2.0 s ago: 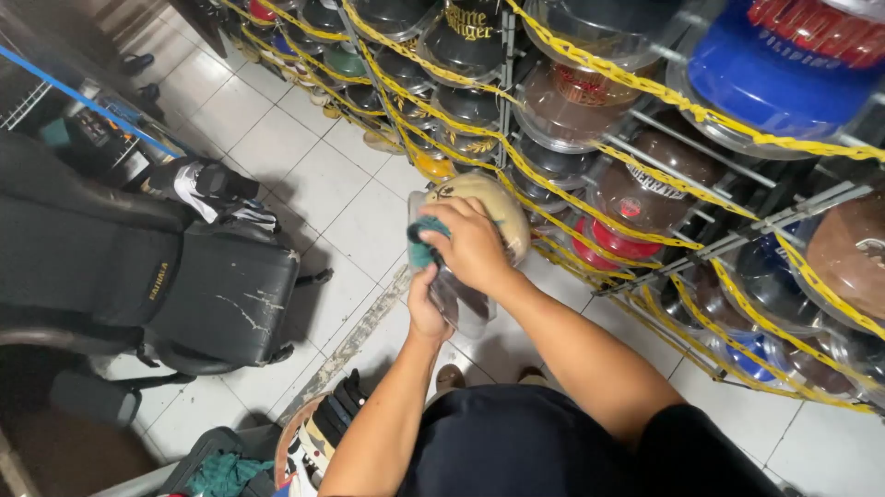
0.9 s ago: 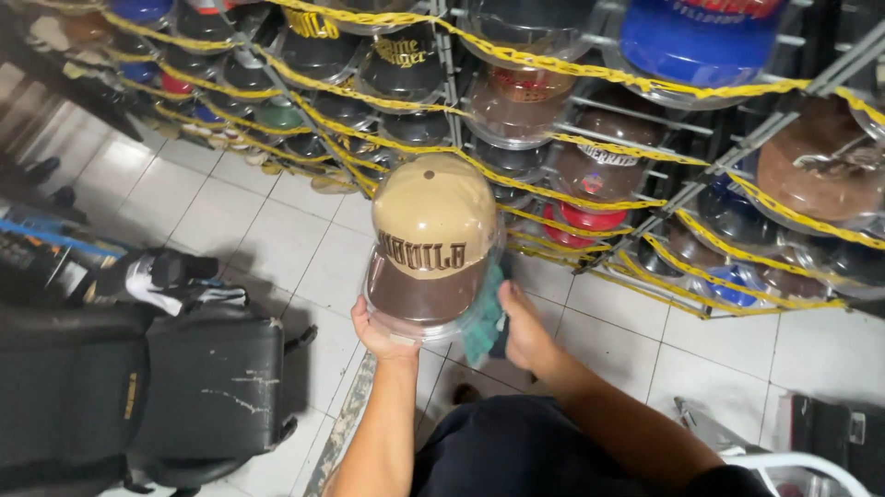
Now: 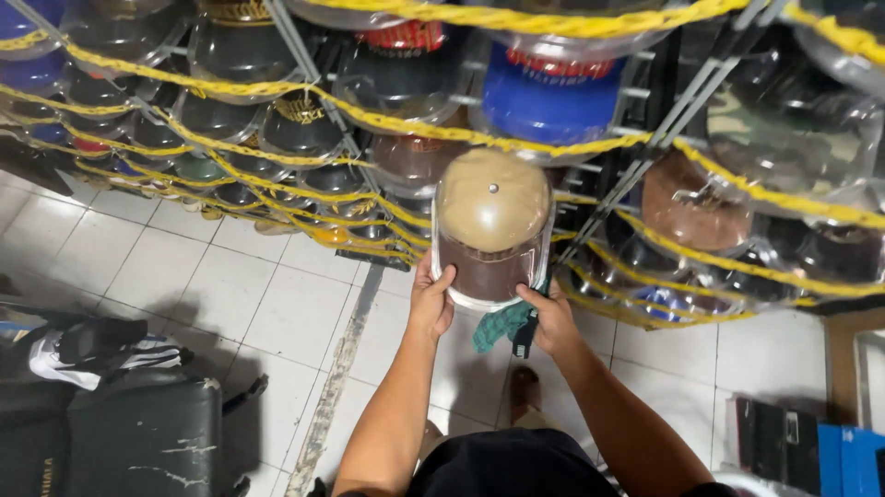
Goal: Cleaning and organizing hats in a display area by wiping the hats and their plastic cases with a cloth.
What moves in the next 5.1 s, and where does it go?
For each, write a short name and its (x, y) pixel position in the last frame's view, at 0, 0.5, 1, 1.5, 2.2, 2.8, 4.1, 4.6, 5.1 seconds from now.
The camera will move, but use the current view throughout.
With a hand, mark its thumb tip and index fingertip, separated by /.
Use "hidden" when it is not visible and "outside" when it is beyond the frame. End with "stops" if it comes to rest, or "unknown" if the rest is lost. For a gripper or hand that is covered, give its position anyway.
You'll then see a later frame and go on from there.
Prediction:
green cleaning cloth: (503, 326) (527, 245) (554, 240) (558, 237) (537, 274) (535, 283) (423, 295) (375, 284) (374, 269)
cased tan cap with dark lettering: (492, 228) (538, 190) (542, 187) (542, 188) (530, 173) stops
cased tan cap with red lettering: (418, 159) (418, 159) (418, 159) (418, 159) (418, 159) (412, 171) (328, 348) (352, 341) (378, 344)
left hand: (453, 264)/(438, 247) (489, 217)/(485, 213) (492, 219)/(485, 210) (491, 217)/(484, 210) (475, 215)/(473, 219) (380, 190)/(385, 195) (282, 366)/(293, 334) (354, 348)/(352, 311) (367, 343)/(376, 360)
right hand: (516, 285)/(531, 270) (548, 201)/(559, 199) (590, 182)/(573, 216) (586, 176)/(569, 212) (537, 262)/(554, 253) (544, 271)/(541, 264) (443, 292)/(423, 278) (354, 350)/(366, 311) (352, 359)/(371, 326)

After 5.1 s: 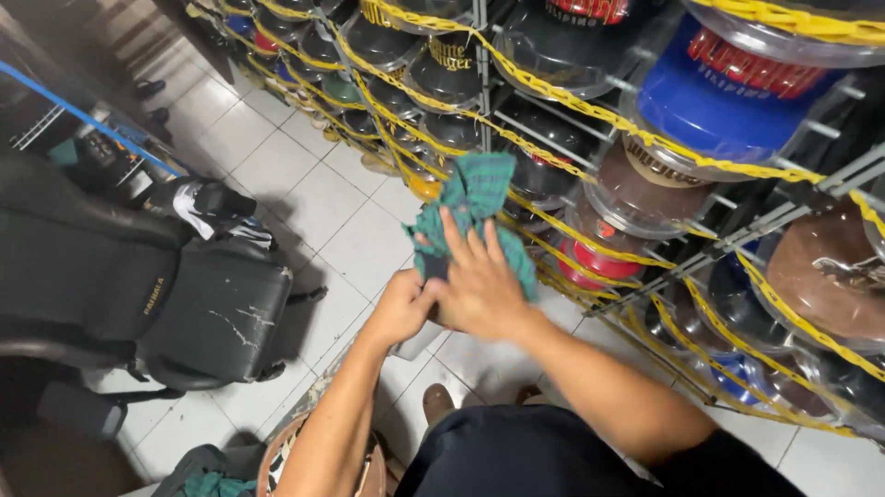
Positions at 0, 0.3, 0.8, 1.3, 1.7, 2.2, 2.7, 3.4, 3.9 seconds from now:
green cleaning cloth: (473, 214) (514, 188) (522, 249) (483, 253) (506, 283) (524, 284) (543, 299) (546, 290) (590, 232)
cased tan cap with red lettering: (449, 283) (490, 293) (487, 312) (445, 314) (422, 314) (426, 299) (441, 280) (478, 233) (498, 224)
left hand: (438, 279)/(440, 298) (439, 285)/(450, 272) (461, 249)/(462, 256) (468, 237)/(452, 250) (441, 244)/(428, 255) (403, 206)/(407, 224) (364, 207)/(373, 215) (401, 247)/(414, 241) (409, 289)/(433, 273)
right hand: (425, 284)/(449, 265) (524, 211)/(513, 195) (521, 205)/(521, 234) (482, 247)/(484, 256) (506, 270)/(514, 289) (521, 265)/(517, 276) (544, 276)/(540, 281) (569, 250)/(566, 250) (585, 245)/(577, 247)

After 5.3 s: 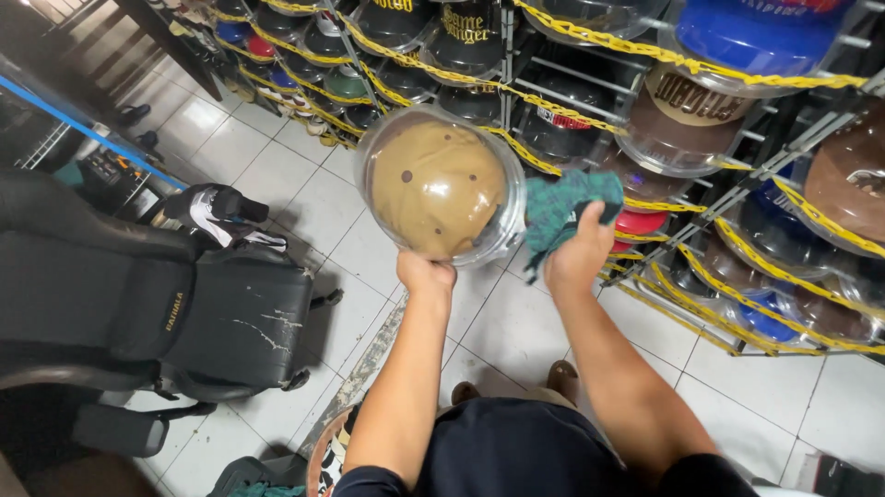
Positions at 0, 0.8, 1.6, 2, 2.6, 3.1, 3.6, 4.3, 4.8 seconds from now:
green cleaning cloth: (567, 210) (551, 161) (502, 190) (488, 175) (480, 178) (456, 164) (478, 195) (521, 278) (502, 214)
cased tan cap with red lettering: (441, 188) (469, 174) (445, 193) (431, 198) (431, 208) (435, 203) (440, 198) (461, 207) (450, 163)
left hand: (407, 236)/(407, 221) (527, 207)/(520, 192) (512, 230)/(504, 212) (493, 232)/(483, 212) (485, 257)/(477, 236) (485, 254)/(477, 220) (474, 268)/(471, 248) (444, 256)/(451, 214) (467, 216)/(431, 190)
right hand: (598, 202)/(596, 190) (549, 166)/(538, 165) (514, 231)/(489, 211) (488, 195)/(478, 179) (495, 192)/(490, 179) (462, 187)/(426, 162) (456, 242)/(443, 209) (487, 188)/(480, 196) (492, 174)/(485, 179)

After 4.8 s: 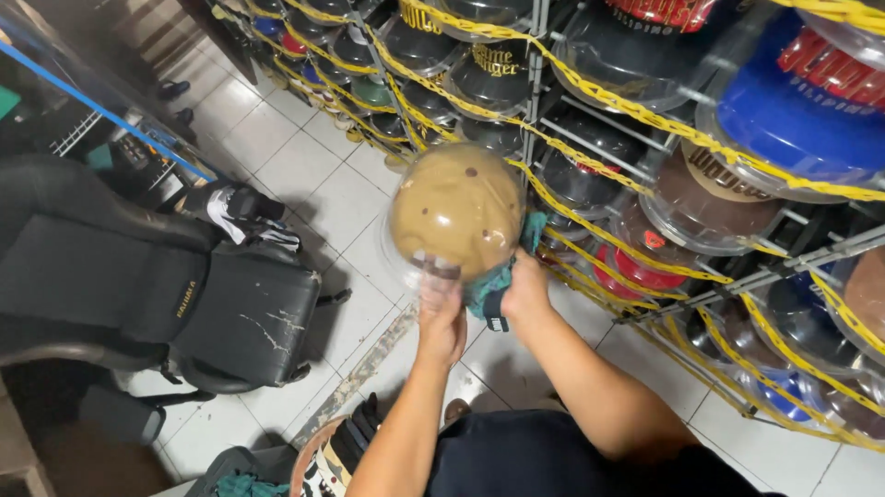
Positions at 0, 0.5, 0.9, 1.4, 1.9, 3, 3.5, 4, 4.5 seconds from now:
green cleaning cloth: (503, 273) (511, 236) (483, 271) (488, 274) (483, 236) (501, 265) (549, 329) (537, 278) (532, 277)
cased tan cap with red lettering: (454, 218) (434, 231) (430, 251) (420, 257) (423, 236) (454, 261) (486, 277) (461, 239) (438, 245)
left hand: (461, 285)/(430, 246) (411, 269)/(405, 235) (439, 268)/(438, 244) (394, 261)/(397, 236) (407, 249)/(409, 229) (425, 263)/(430, 251) (426, 258)/(440, 255) (423, 260)/(453, 249) (401, 269)/(434, 247)
right hand: (497, 231)/(491, 233) (518, 212)/(506, 220) (485, 254)/(479, 254) (472, 306)/(494, 251) (427, 302)/(434, 292) (489, 299)/(479, 269) (522, 248)/(512, 234) (534, 248)/(537, 249) (517, 285)/(514, 301)

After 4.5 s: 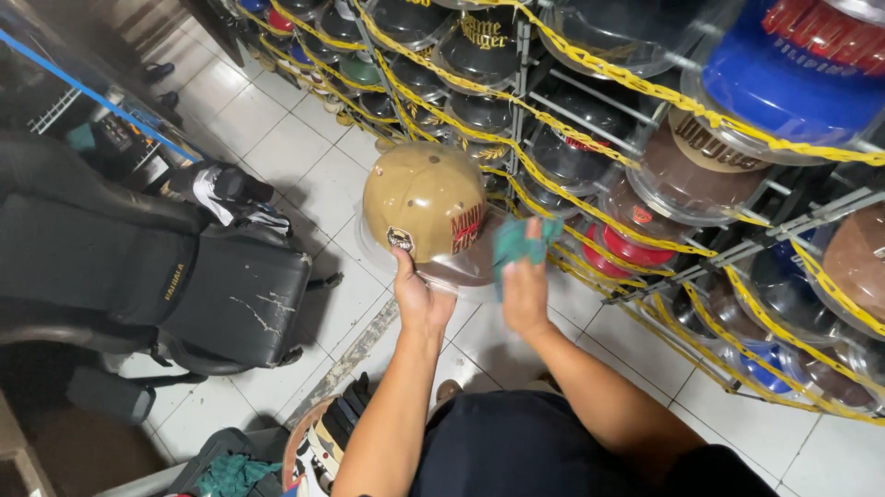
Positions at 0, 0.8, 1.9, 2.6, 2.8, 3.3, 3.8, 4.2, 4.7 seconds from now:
green cleaning cloth: (523, 244) (532, 192) (642, 235) (620, 405) (639, 328) (806, 374) (561, 391) (550, 338) (567, 280)
cased tan cap with red lettering: (429, 214) (481, 260) (450, 238) (389, 282) (383, 294) (383, 298) (426, 279) (490, 243) (557, 171)
left hand: (391, 238)/(425, 217) (421, 222)/(425, 215) (384, 194)/(392, 196) (367, 228)/(374, 235) (367, 235)/(373, 247) (380, 237)/(388, 241) (406, 217)/(417, 219) (441, 174)/(449, 172) (492, 188)/(493, 191)
right hand: (507, 253)/(504, 269) (528, 200)/(525, 196) (617, 294)/(619, 284) (618, 361)/(632, 368) (678, 345)/(699, 369) (779, 399)/(798, 409) (571, 363)/(572, 334) (547, 291)/(550, 283) (580, 224)/(587, 228)

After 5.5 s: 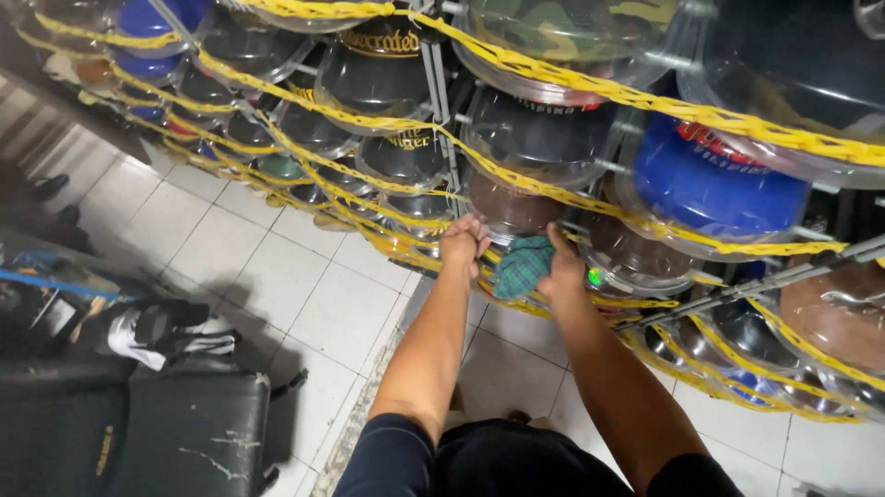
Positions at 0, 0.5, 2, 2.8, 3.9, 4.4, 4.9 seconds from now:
green cleaning cloth: (523, 266) (533, 338) (613, 371) (633, 442) (505, 328) (497, 331) (516, 353)
cased brown cap with white lettering: (615, 283) (615, 283) (617, 304) (535, 432) (492, 450) (521, 439) (522, 466)
left hand: (474, 224)/(473, 218) (475, 220)/(475, 219) (541, 304)/(543, 299) (493, 405)/(491, 389) (479, 469)/(468, 405) (488, 472)/(489, 405) (450, 444)/(447, 406)
right hand: (539, 217)/(550, 235) (540, 284)/(546, 289) (621, 340)/(623, 339) (636, 453)/(635, 437) (472, 362)/(460, 343) (483, 362)/(457, 336) (500, 347)/(490, 340)

